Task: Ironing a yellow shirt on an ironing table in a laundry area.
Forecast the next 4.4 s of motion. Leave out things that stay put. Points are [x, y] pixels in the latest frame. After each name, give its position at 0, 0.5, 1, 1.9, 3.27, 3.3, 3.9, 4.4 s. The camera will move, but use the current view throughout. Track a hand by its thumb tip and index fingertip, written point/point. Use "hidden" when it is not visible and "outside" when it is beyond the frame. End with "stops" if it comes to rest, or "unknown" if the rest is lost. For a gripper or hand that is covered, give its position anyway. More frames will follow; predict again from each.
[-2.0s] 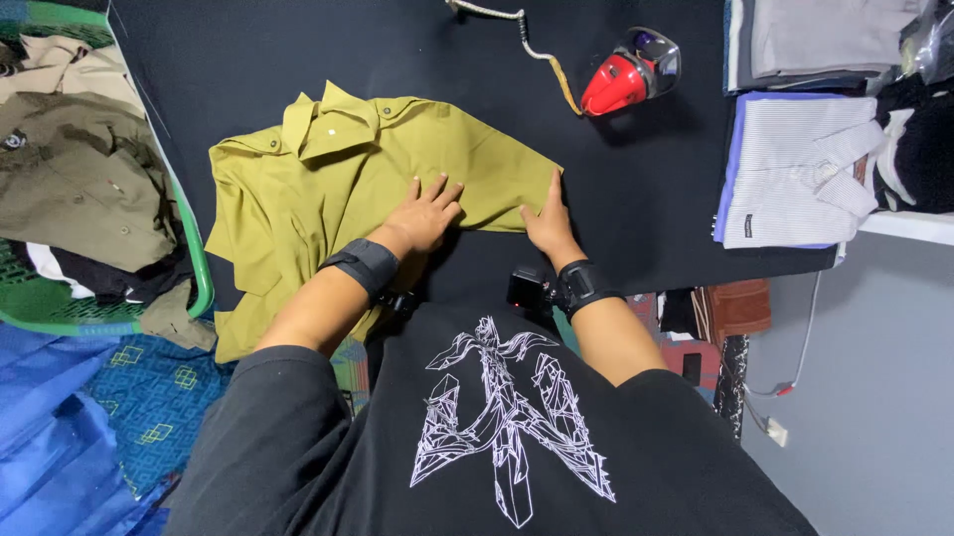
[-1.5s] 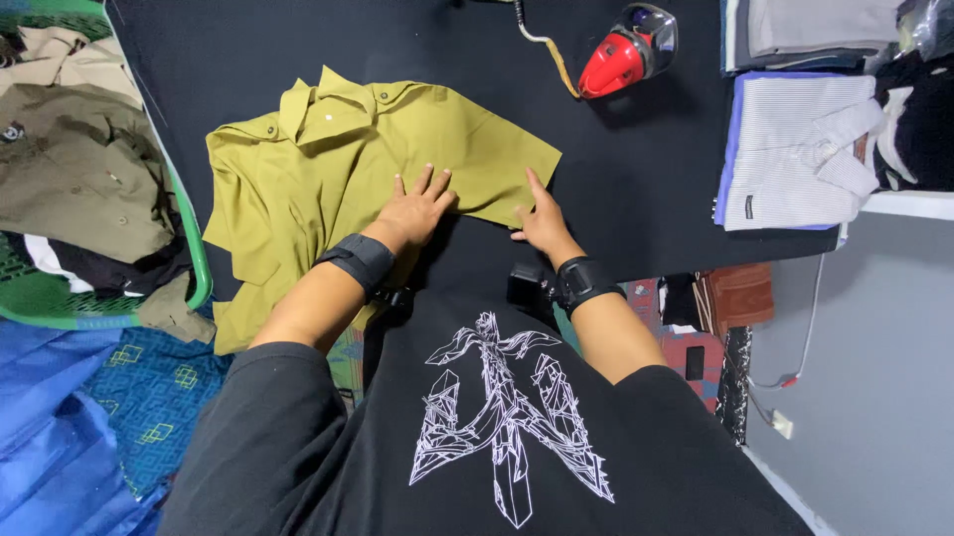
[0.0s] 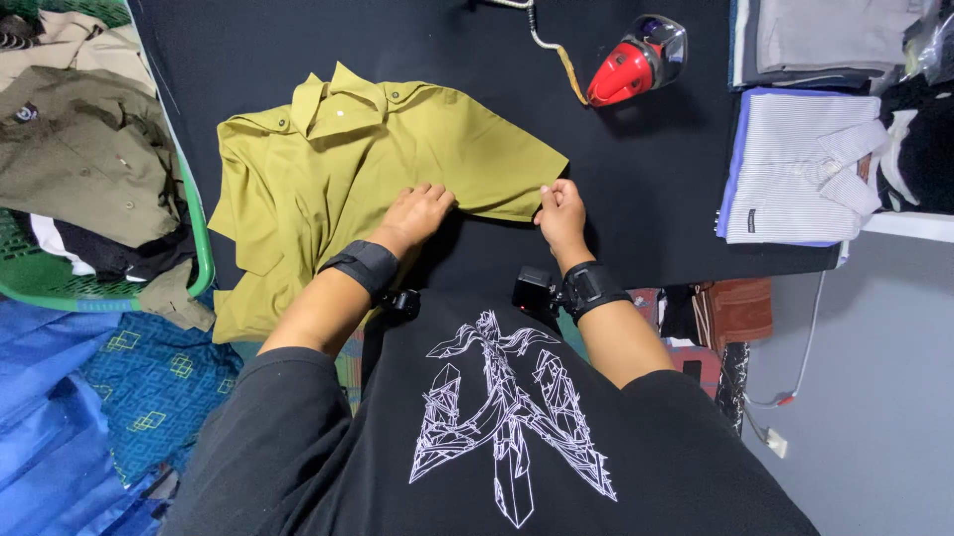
left hand: [442, 211]/[446, 202] [439, 207]/[443, 201] [435, 214]/[442, 205] [460, 209]/[456, 193] [439, 221]/[447, 216] [439, 220]/[446, 215] [450, 178]/[450, 154] [404, 92]/[399, 48]
right hand: [541, 186]/[544, 190] [511, 213]/[515, 213] [518, 216]/[516, 203] [526, 194]/[541, 198] [519, 228]/[519, 137] [522, 230]/[519, 138] [504, 193]/[492, 155] [502, 214]/[505, 133]

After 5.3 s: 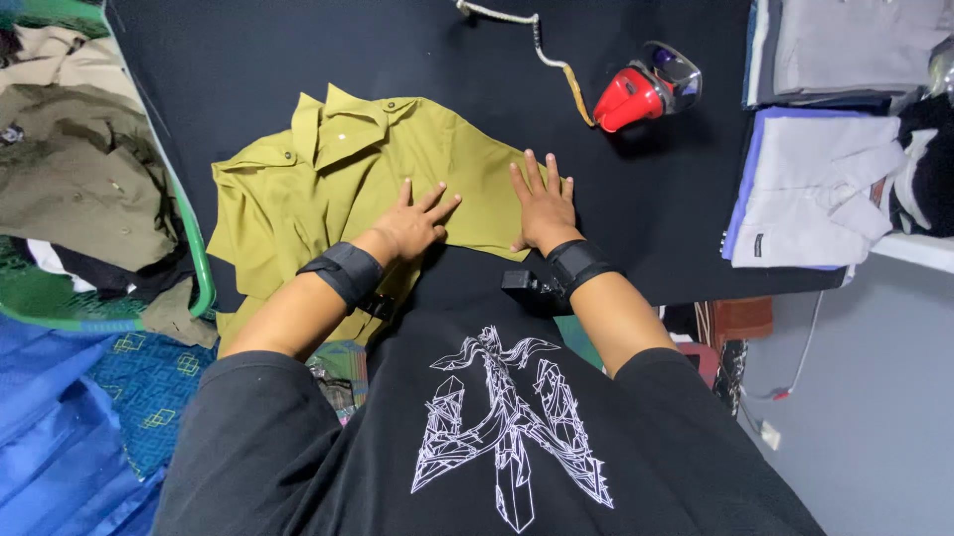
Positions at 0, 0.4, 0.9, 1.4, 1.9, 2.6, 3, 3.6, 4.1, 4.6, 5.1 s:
red corded iron: [642, 91] [642, 91] [656, 104] [554, 271] [498, 216] [493, 205] [491, 212] [495, 203] [555, 229] [538, 270] [511, 265]
left hand: [436, 244]/[441, 235] [426, 238]/[416, 223] [402, 262]/[390, 238] [409, 262]/[399, 230] [411, 265]/[403, 233] [413, 268]/[405, 235] [419, 269]/[407, 253] [416, 272]/[409, 267] [414, 272]/[408, 269] [408, 269]/[404, 269] [399, 262]/[395, 263]
right hand: [516, 254]/[514, 164] [562, 168]/[587, 149] [609, 117]/[623, 104] [560, 249]/[552, 241] [497, 196]/[499, 190] [493, 183]/[497, 167] [492, 191]/[494, 186] [495, 182]/[501, 166] [561, 208]/[566, 197] [537, 267]/[537, 259] [510, 262]/[501, 246]

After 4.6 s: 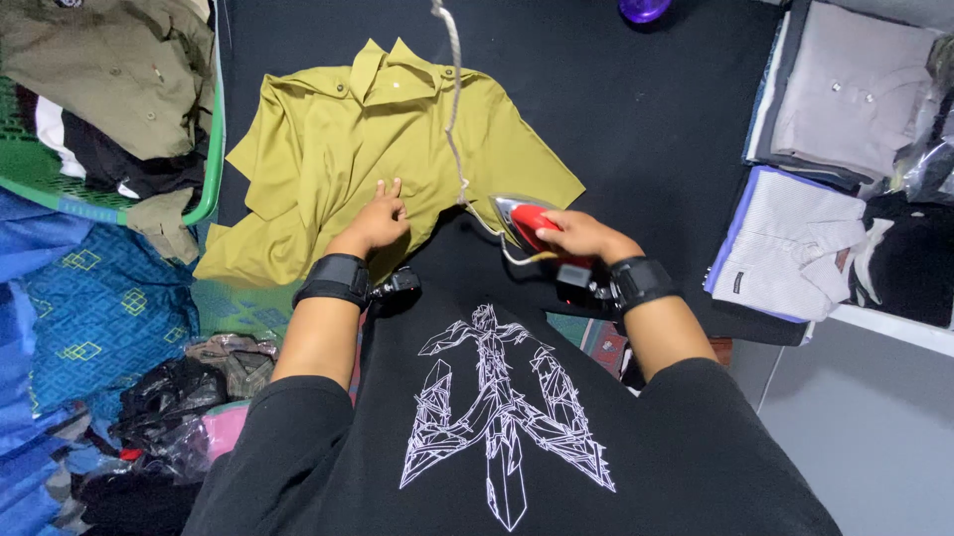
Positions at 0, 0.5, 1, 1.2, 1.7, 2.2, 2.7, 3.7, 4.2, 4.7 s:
red corded iron: [543, 228] [522, 214] [506, 216] [504, 217] [497, 219] [528, 228] [484, 199] [493, 223] [510, 217] [524, 209]
left hand: [403, 223]/[399, 223] [398, 212]/[393, 213] [396, 207]/[392, 211] [396, 206]/[391, 210] [397, 205]/[394, 208] [400, 206]/[396, 209] [399, 206]/[397, 207] [406, 212]/[399, 205] [422, 211]/[416, 194] [448, 221]/[464, 200]
right hand: [538, 233]/[536, 230] [516, 219]/[508, 207] [501, 228]/[501, 223] [501, 228]/[503, 224] [493, 230]/[493, 222] [524, 232]/[525, 225] [481, 196]/[485, 185] [488, 224]/[488, 211] [505, 213]/[511, 203] [523, 201]/[533, 191]

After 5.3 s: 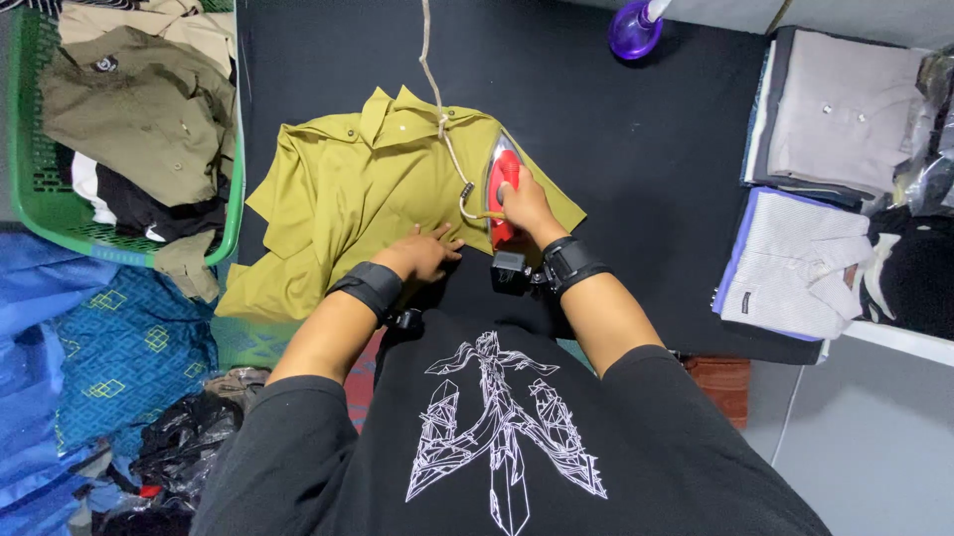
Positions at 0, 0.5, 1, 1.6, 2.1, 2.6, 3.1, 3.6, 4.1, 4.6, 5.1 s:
red corded iron: [505, 185] [497, 191] [518, 201] [568, 235] [558, 264] [564, 234] [540, 208] [526, 198] [512, 193] [507, 227] [504, 211]
left hand: [436, 279]/[458, 260] [435, 244]/[435, 239] [406, 241]/[404, 225] [410, 252]/[393, 216] [408, 256]/[391, 210] [409, 257]/[393, 213] [408, 259]/[393, 214] [406, 262]/[399, 220] [404, 258]/[402, 226] [411, 262]/[402, 226] [409, 264]/[400, 225]
right hand: [505, 182]/[510, 163] [496, 191]/[504, 171] [521, 197]/[526, 178] [575, 232]/[580, 217] [562, 267]/[557, 251] [570, 232]/[573, 214] [542, 203]/[538, 185] [527, 194]/[525, 183] [511, 187]/[510, 178] [507, 223]/[509, 208] [507, 207]/[512, 192]

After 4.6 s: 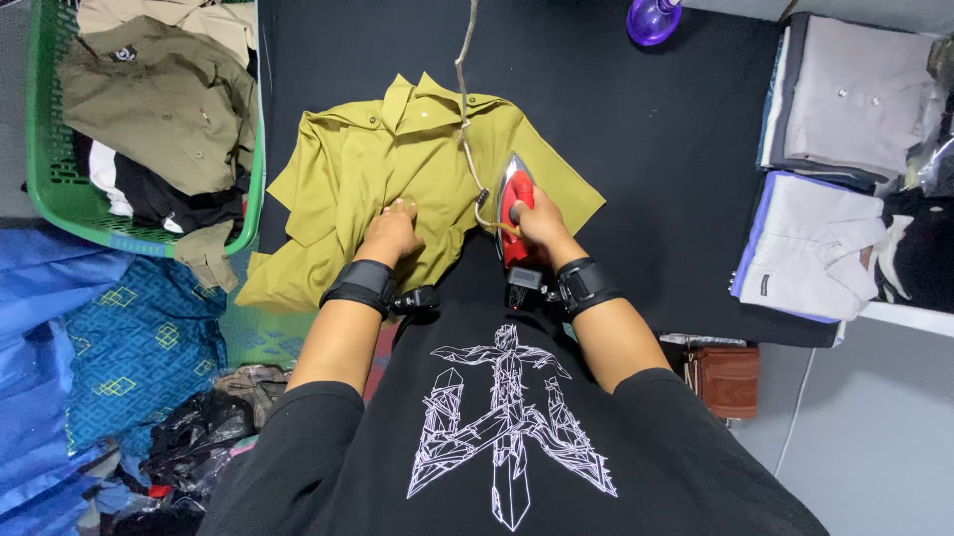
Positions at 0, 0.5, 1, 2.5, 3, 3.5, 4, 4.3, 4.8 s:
red corded iron: [517, 207] [514, 190] [497, 236] [516, 229] [531, 190] [552, 191] [594, 223] [598, 248] [586, 251]
left hand: [420, 242]/[412, 206] [419, 244]/[409, 205] [414, 242]/[408, 218] [437, 245]/[430, 216] [445, 248]/[437, 216] stops
right hand: [517, 202]/[519, 187] [517, 186]/[523, 171] [497, 234]/[508, 219] [513, 226]/[520, 211] [532, 184]/[539, 172] [552, 183]/[558, 169] [600, 217]/[609, 200] [601, 243]/[599, 231] [585, 255]/[582, 251]

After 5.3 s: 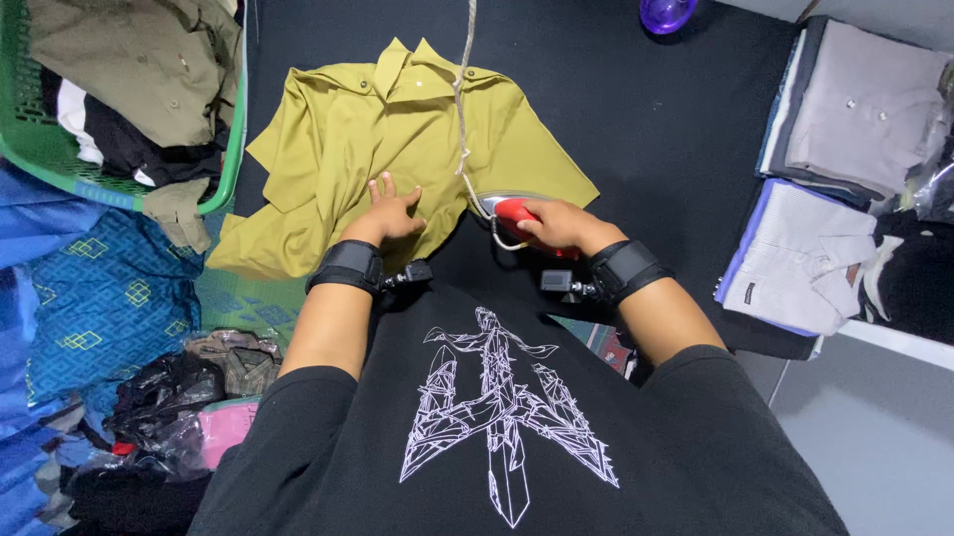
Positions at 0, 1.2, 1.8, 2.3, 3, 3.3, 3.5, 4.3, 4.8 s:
red corded iron: [526, 219] [526, 228] [525, 231] [507, 224] [508, 211] [496, 200] [515, 227] [507, 159] [535, 163]
right hand: [519, 224]/[515, 214] [520, 237]/[519, 226] [524, 235]/[525, 223] [505, 224]/[511, 216] [504, 206]/[511, 196] [493, 199]/[502, 190] [511, 225]/[513, 216] [510, 152]/[512, 144] [542, 153]/[546, 143]

